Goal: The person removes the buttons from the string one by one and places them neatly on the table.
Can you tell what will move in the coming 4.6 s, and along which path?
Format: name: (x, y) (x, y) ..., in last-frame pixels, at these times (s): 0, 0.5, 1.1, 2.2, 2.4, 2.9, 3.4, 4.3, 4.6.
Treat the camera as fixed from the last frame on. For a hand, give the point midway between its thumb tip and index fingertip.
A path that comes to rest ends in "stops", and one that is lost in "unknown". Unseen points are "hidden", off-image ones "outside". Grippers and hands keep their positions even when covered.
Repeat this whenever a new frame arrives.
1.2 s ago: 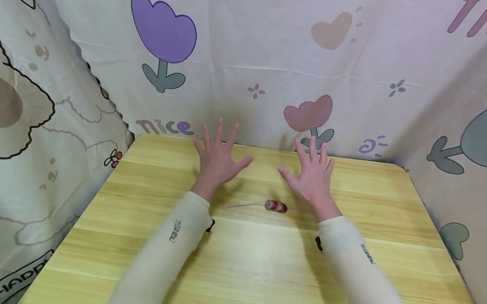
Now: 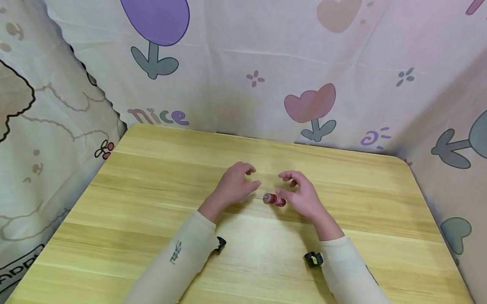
pale pink button: (267, 198) (267, 198) (266, 199) (268, 190) (268, 187) (271, 187) (270, 187) (261, 185) (258, 183)
dark brown button: (270, 198) hidden hidden (271, 190) (270, 187) stops
left hand: (253, 178) (257, 195) (256, 201) (261, 193) (261, 189) (262, 189) (268, 189) (260, 190) (255, 188)
right hand: (274, 185) (269, 199) (266, 204) (271, 194) (272, 191) stops

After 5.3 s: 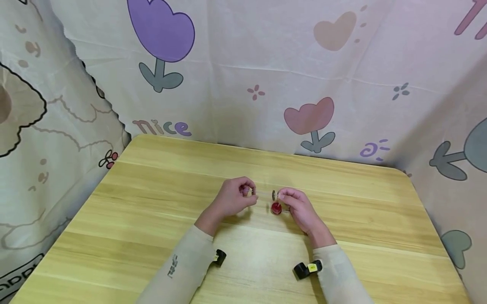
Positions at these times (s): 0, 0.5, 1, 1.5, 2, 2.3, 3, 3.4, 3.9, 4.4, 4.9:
pale pink button: (253, 192) (249, 191) (240, 188) (233, 188) (226, 191) (221, 193) (218, 196) (218, 195) (218, 195) hidden hidden
left hand: (251, 196) (244, 195) (236, 192) (229, 192) (221, 197) (216, 198) (216, 201) (215, 200) (215, 199) (225, 190) (246, 191)

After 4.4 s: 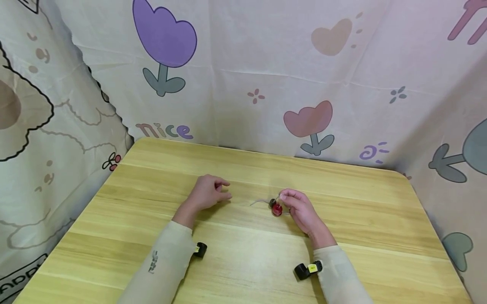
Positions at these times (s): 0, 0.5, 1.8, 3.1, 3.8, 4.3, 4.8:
dark brown button: (272, 203) (273, 204) (273, 203) (258, 191) (255, 197) (249, 196) (242, 194)
left hand: (226, 192) (246, 193) (265, 206) (251, 194) (252, 203) (246, 202) (238, 200)

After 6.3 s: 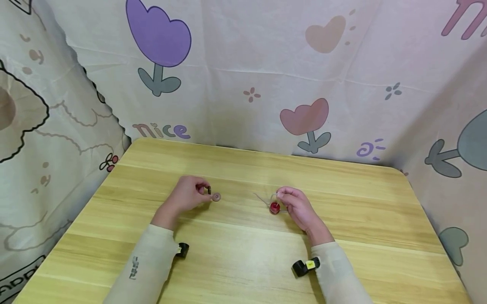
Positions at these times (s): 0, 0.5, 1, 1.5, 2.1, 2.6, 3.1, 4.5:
dark brown button: (209, 190) (201, 193) (200, 195) (200, 195) (201, 195) (202, 195) hidden (202, 196)
left hand: (207, 196) (195, 199) (196, 201) (195, 200) (194, 198) (195, 197) (216, 188) (263, 197)

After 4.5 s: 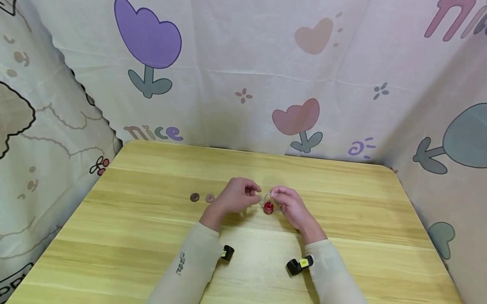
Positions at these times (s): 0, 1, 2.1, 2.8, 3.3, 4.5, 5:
left hand: (256, 197) (257, 195) (242, 190) stops
right hand: (267, 197) (266, 198) (264, 199) (265, 211) (266, 215) (263, 208) (264, 206)

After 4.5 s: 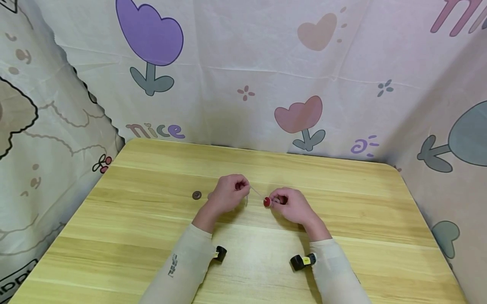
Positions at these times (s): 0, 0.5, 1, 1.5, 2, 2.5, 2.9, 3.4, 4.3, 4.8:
left hand: (243, 190) (243, 188) (252, 193) (252, 193) (255, 193) (256, 198) (256, 198) (257, 197) (261, 202) (258, 202)

